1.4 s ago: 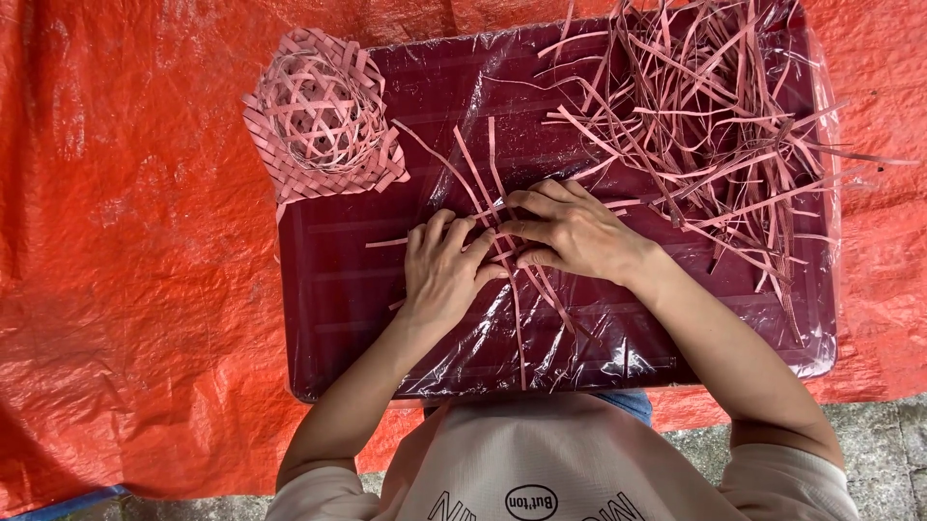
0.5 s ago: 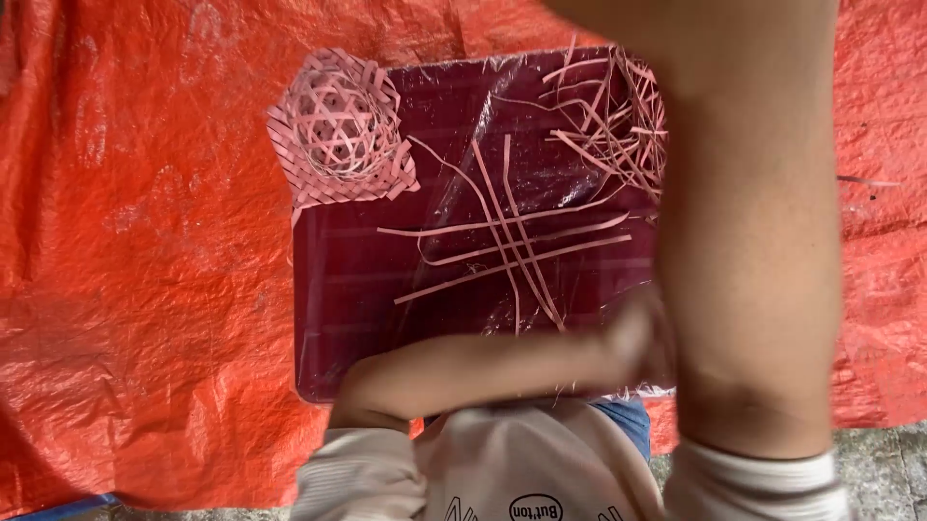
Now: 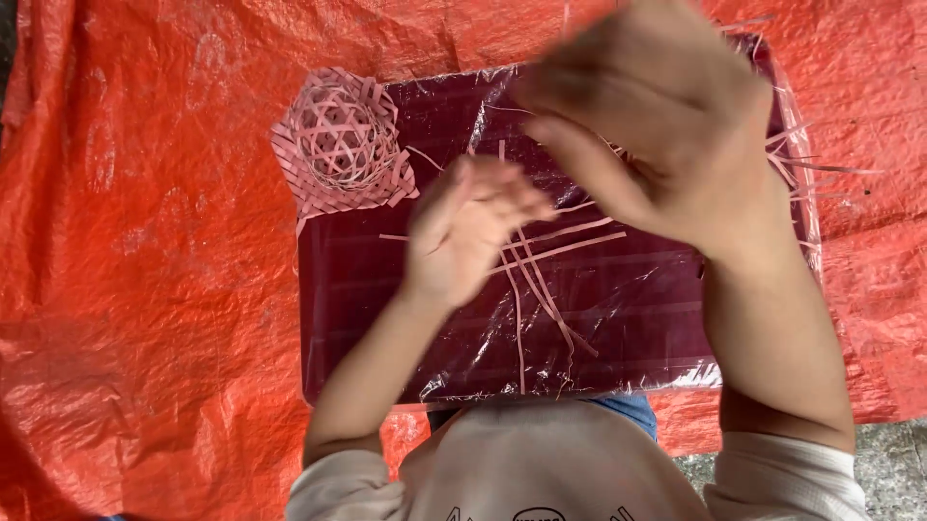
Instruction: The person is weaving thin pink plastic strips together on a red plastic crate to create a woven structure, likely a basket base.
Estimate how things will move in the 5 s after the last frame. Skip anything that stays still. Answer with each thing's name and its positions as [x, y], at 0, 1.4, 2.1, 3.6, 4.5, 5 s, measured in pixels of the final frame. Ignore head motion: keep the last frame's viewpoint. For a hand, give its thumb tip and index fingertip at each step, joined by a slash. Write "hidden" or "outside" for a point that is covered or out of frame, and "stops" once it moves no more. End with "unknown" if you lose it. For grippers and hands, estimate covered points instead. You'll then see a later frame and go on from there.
left hand: [470, 173]/[518, 173] [342, 179]/[291, 89] [305, 155]/[213, 64] [479, 247]/[479, 236] [485, 271]/[480, 243] [483, 269]/[479, 240]
right hand: [529, 103]/[535, 116] [565, 224]/[563, 215] [558, 224]/[551, 213] [538, 253]/[534, 250] [537, 255]/[541, 256] [537, 253]/[542, 256]

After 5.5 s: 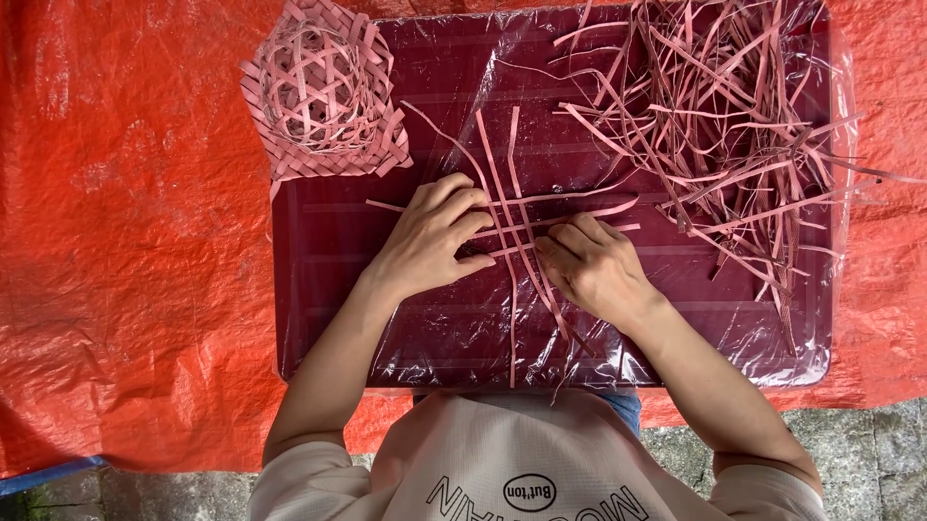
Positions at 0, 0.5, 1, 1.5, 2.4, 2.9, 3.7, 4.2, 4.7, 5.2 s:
lattice of interlaced pink strips: [511, 227] [512, 227] [512, 227] [511, 225] [510, 226] [512, 229] [516, 243] stops
left hand: [491, 260]/[488, 228] [496, 262]/[491, 225] [497, 262]/[491, 224] [498, 262]/[491, 224] [507, 276]/[491, 224] [517, 278]/[496, 228] [505, 284]/[484, 244] stops
right hand: [542, 253]/[547, 253] [529, 260]/[532, 252] [529, 262]/[531, 249] [528, 261]/[530, 249] [530, 260]/[533, 248] [535, 260]/[535, 250] [545, 268]/[541, 258] stops

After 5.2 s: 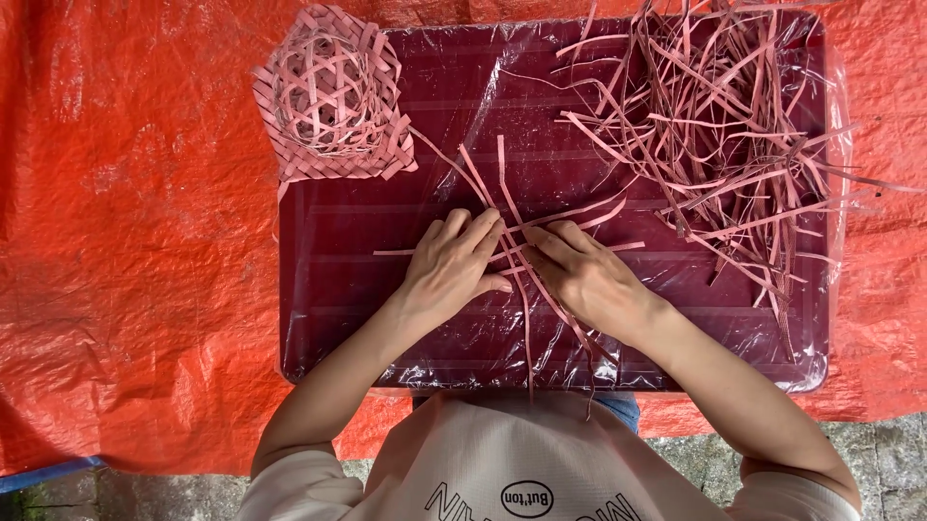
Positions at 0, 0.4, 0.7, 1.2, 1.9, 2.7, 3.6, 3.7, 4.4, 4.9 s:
left hand: [506, 283]/[496, 227] [507, 282]/[504, 224] [508, 283]/[506, 223] [524, 251]/[546, 234] [697, 354]/[705, 335] [477, 234]/[482, 212] [508, 281]/[508, 217] [507, 285]/[511, 218] [519, 290]/[508, 226] [523, 288]/[507, 228]
right hand: [543, 275]/[532, 261] [542, 275]/[528, 253] [542, 271]/[530, 250] [518, 269]/[513, 260] [497, 240]/[486, 236] [597, 203]/[609, 191] [544, 263]/[544, 242] [539, 268]/[537, 248] [541, 275]/[545, 242] [539, 274]/[542, 239]

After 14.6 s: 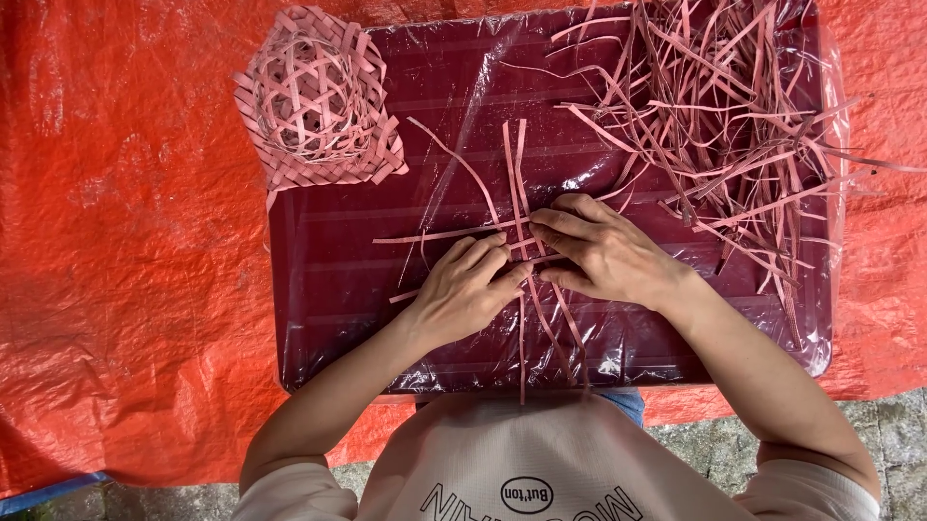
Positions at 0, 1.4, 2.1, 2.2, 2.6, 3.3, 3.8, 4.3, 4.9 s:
left hand: [515, 288]/[528, 274] [524, 295]/[532, 270] [523, 296]/[530, 272] [522, 295]/[530, 274] [524, 295]/[532, 274] [526, 295]/[533, 273] [523, 293]/[531, 273] [525, 291]/[532, 272] [532, 297]/[524, 274]
right hand: [538, 279]/[538, 237] [547, 278]/[534, 232] [549, 289]/[536, 231] [548, 289]/[537, 232] [544, 292]/[537, 235] [541, 295]/[537, 232] [545, 296]/[535, 227] stops

